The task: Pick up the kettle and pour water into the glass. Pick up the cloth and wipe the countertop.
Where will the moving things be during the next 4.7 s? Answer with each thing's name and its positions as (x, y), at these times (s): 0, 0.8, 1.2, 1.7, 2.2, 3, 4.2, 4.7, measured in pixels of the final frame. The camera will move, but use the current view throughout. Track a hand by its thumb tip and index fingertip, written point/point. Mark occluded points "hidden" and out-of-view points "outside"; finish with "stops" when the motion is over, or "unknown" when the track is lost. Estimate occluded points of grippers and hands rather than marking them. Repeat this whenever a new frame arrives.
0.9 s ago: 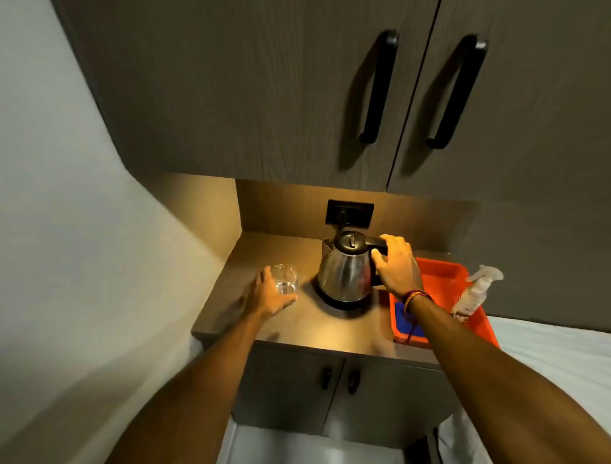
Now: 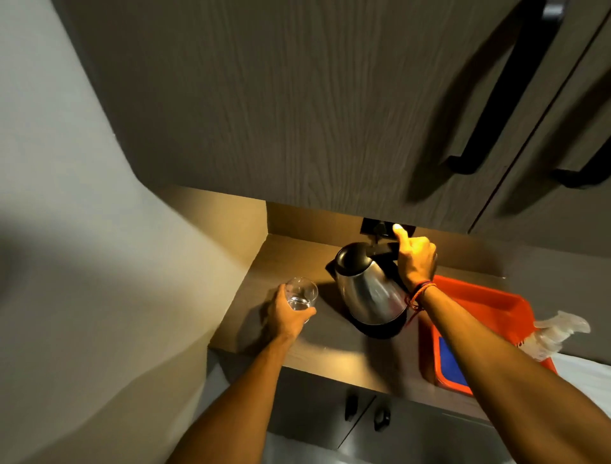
stainless steel electric kettle: (370, 285) (341, 285) (338, 284) (341, 284) (363, 286) (388, 294) (385, 290) (385, 290)
clear drinking glass: (301, 296) (292, 301) (291, 302) (296, 302) (306, 293) (324, 287) (323, 292) (323, 292)
blue cloth: (451, 364) (451, 364) (451, 364) (451, 364) (451, 364) (451, 364) (466, 363) (455, 320)
left hand: (318, 311)/(292, 286) (305, 319)/(292, 293) (302, 322)/(288, 293) (306, 323)/(293, 294) (318, 311)/(295, 282) (336, 307)/(315, 280) (456, 365)/(446, 365) (435, 338)/(427, 326)
right hand: (398, 225)/(401, 261) (328, 236)/(340, 250) (319, 238)/(334, 249) (327, 238)/(343, 253) (391, 232)/(391, 257) (444, 278)/(440, 282) (471, 354)/(480, 362) (469, 313)/(476, 316)

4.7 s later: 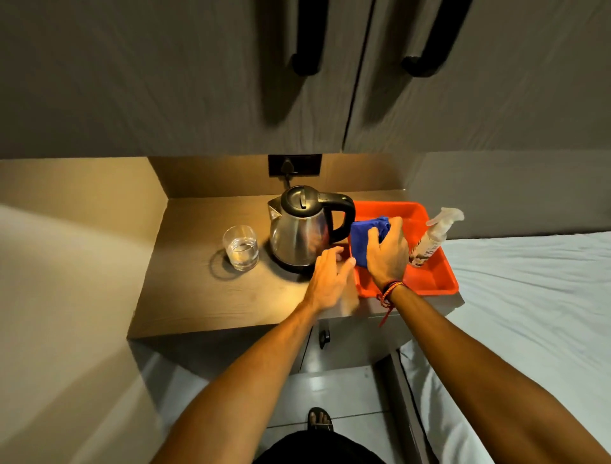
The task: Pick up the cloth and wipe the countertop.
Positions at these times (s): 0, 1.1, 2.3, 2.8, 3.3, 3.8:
clear drinking glass: (242, 248) (242, 243) (170, 254) (203, 249) (239, 249) (237, 255)
blue cloth: (367, 239) (267, 296) (226, 256) (253, 293) (283, 294) (292, 291)
left hand: (351, 260)/(345, 251) (259, 258)/(224, 230) (194, 262)/(154, 247) (226, 261)/(194, 242) (254, 261)/(227, 239) (279, 283)/(262, 288)
right hand: (375, 229)/(381, 230) (249, 310)/(249, 283) (203, 268)/(203, 245) (237, 308)/(234, 280) (275, 298)/(274, 274) (301, 294)/(305, 279)

